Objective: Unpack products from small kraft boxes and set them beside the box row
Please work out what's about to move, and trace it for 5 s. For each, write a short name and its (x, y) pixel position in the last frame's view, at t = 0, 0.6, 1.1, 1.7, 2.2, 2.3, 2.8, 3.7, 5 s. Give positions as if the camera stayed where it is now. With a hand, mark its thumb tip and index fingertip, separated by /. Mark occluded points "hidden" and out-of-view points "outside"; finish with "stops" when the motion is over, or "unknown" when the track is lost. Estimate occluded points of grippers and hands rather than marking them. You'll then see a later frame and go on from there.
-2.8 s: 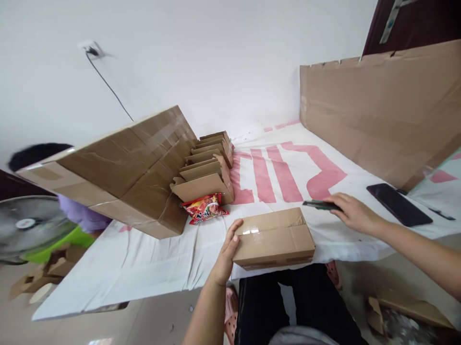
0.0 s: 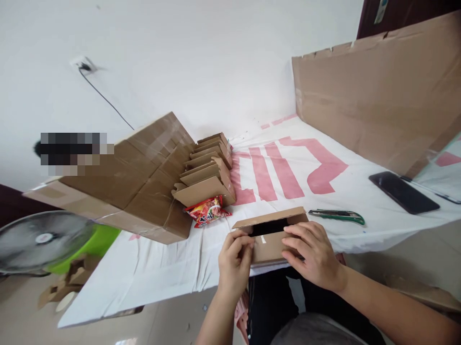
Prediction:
small kraft cardboard box: (271, 238) (272, 238) (275, 237) (276, 237) (274, 241) (275, 242) (271, 247) (273, 249) (266, 243)
left hand: (246, 241)/(252, 241) (268, 272)/(274, 274) (237, 249)/(239, 239) (253, 243)/(255, 236) (232, 256)/(237, 267) (239, 260)/(240, 275) (265, 294)/(269, 272) (250, 269)/(244, 278) unknown
right hand: (287, 247)/(284, 244) (282, 267)/(279, 264) (343, 294)/(340, 301) (357, 304)/(349, 307) (345, 268)/(350, 277) (349, 259)/(351, 266) (322, 278)/(296, 242) (318, 291)/(294, 247) (305, 263)/(302, 230)

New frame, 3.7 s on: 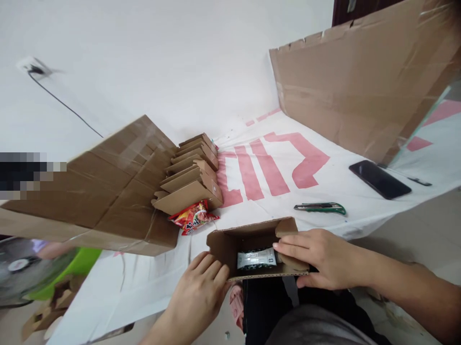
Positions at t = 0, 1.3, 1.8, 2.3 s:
small kraft cardboard box: (254, 252) (253, 244) (254, 244) (249, 238)
green and white drink carton: (256, 259) hidden hidden (260, 233)
right hand: (297, 290)/(274, 249) (292, 258)/(288, 226) (292, 257)/(288, 228) (293, 253)/(287, 230)

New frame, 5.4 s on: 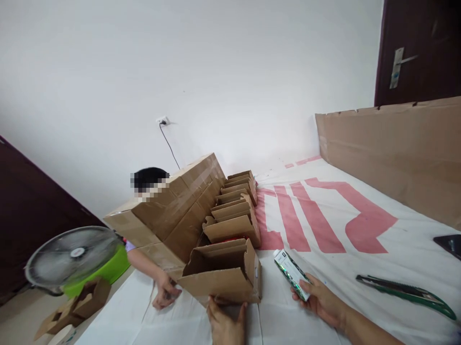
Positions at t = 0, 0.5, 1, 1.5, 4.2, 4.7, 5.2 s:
small kraft cardboard box: (223, 273) (224, 262) (228, 247) (228, 248) (228, 248) (222, 247) (231, 239)
green and white drink carton: (292, 274) (290, 274) (289, 275) (277, 289) (238, 276) stops
left hand: (239, 298)/(208, 295) (240, 285)/(212, 284) (240, 268)/(217, 264) (268, 290)/(259, 275) (238, 282)/(228, 272) stops
right hand: (298, 279)/(296, 282) (298, 279)/(292, 278) (299, 282)/(293, 280) (304, 308)/(290, 283) unknown

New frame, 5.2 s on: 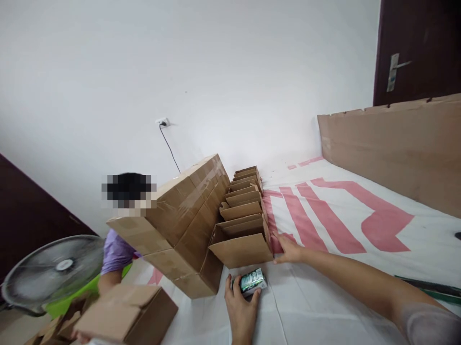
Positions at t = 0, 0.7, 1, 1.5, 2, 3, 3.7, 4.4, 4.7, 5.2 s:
small kraft cardboard box: (130, 316) (130, 316) (130, 316) (130, 316) (246, 324) (323, 319) (333, 326) (334, 326) (334, 326) (331, 321)
green utility knife: (429, 287) (429, 287) (429, 287) (429, 287) (429, 287) (415, 287) (328, 289) (336, 292) (341, 292) (376, 283)
green and white drink carton: (252, 282) (245, 267) stops
left hand: (252, 287)/(240, 277) (255, 291)/(253, 278) (262, 301)/(262, 289) unknown
right hand: (275, 266)/(271, 233) (308, 288)/(298, 269) (308, 288)/(298, 269) (307, 289)/(297, 268) (307, 290)/(298, 268) (421, 296)/(403, 279) (347, 281)/(330, 283) (341, 302)/(333, 298) (350, 300)/(340, 296) (397, 275)/(375, 281)

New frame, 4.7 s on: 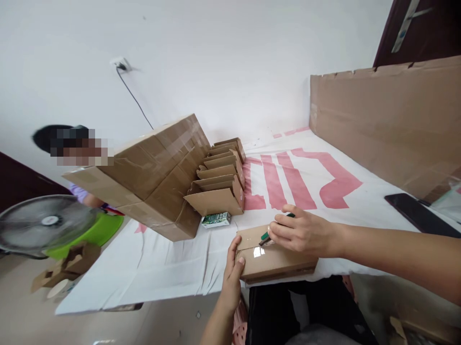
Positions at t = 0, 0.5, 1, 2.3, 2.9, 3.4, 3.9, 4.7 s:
small kraft cardboard box: (277, 255) (276, 252) (274, 251) (272, 251) (267, 251) (273, 259) (269, 253) (275, 253)
green utility knife: (274, 231) (303, 226) (333, 232) (355, 233) stops
left hand: (240, 254)/(238, 238) (241, 254)/(239, 238) (241, 253)/(239, 237) (239, 252)/(237, 237) (239, 257)/(236, 246) (242, 293)/(264, 285) (243, 276)/(243, 271) (255, 281)/(257, 288)
right hand: (277, 235)/(273, 234) (316, 220)/(302, 224) (341, 233)/(330, 228) (368, 335)/(352, 328) (351, 305)/(341, 308) (324, 290)/(297, 261) (320, 261)/(322, 254) unknown

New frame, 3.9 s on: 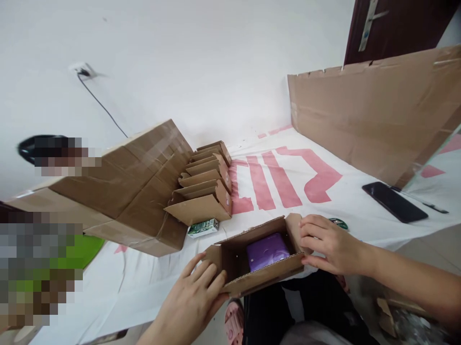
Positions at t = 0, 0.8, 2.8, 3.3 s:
small kraft cardboard box: (256, 257) (262, 256) (245, 231) (245, 231)
purple tissue pack: (267, 253) hidden (239, 178) (313, 208)
left hand: (228, 286)/(228, 280) (240, 289)/(243, 296) (238, 178)/(233, 172) (175, 231)/(171, 217)

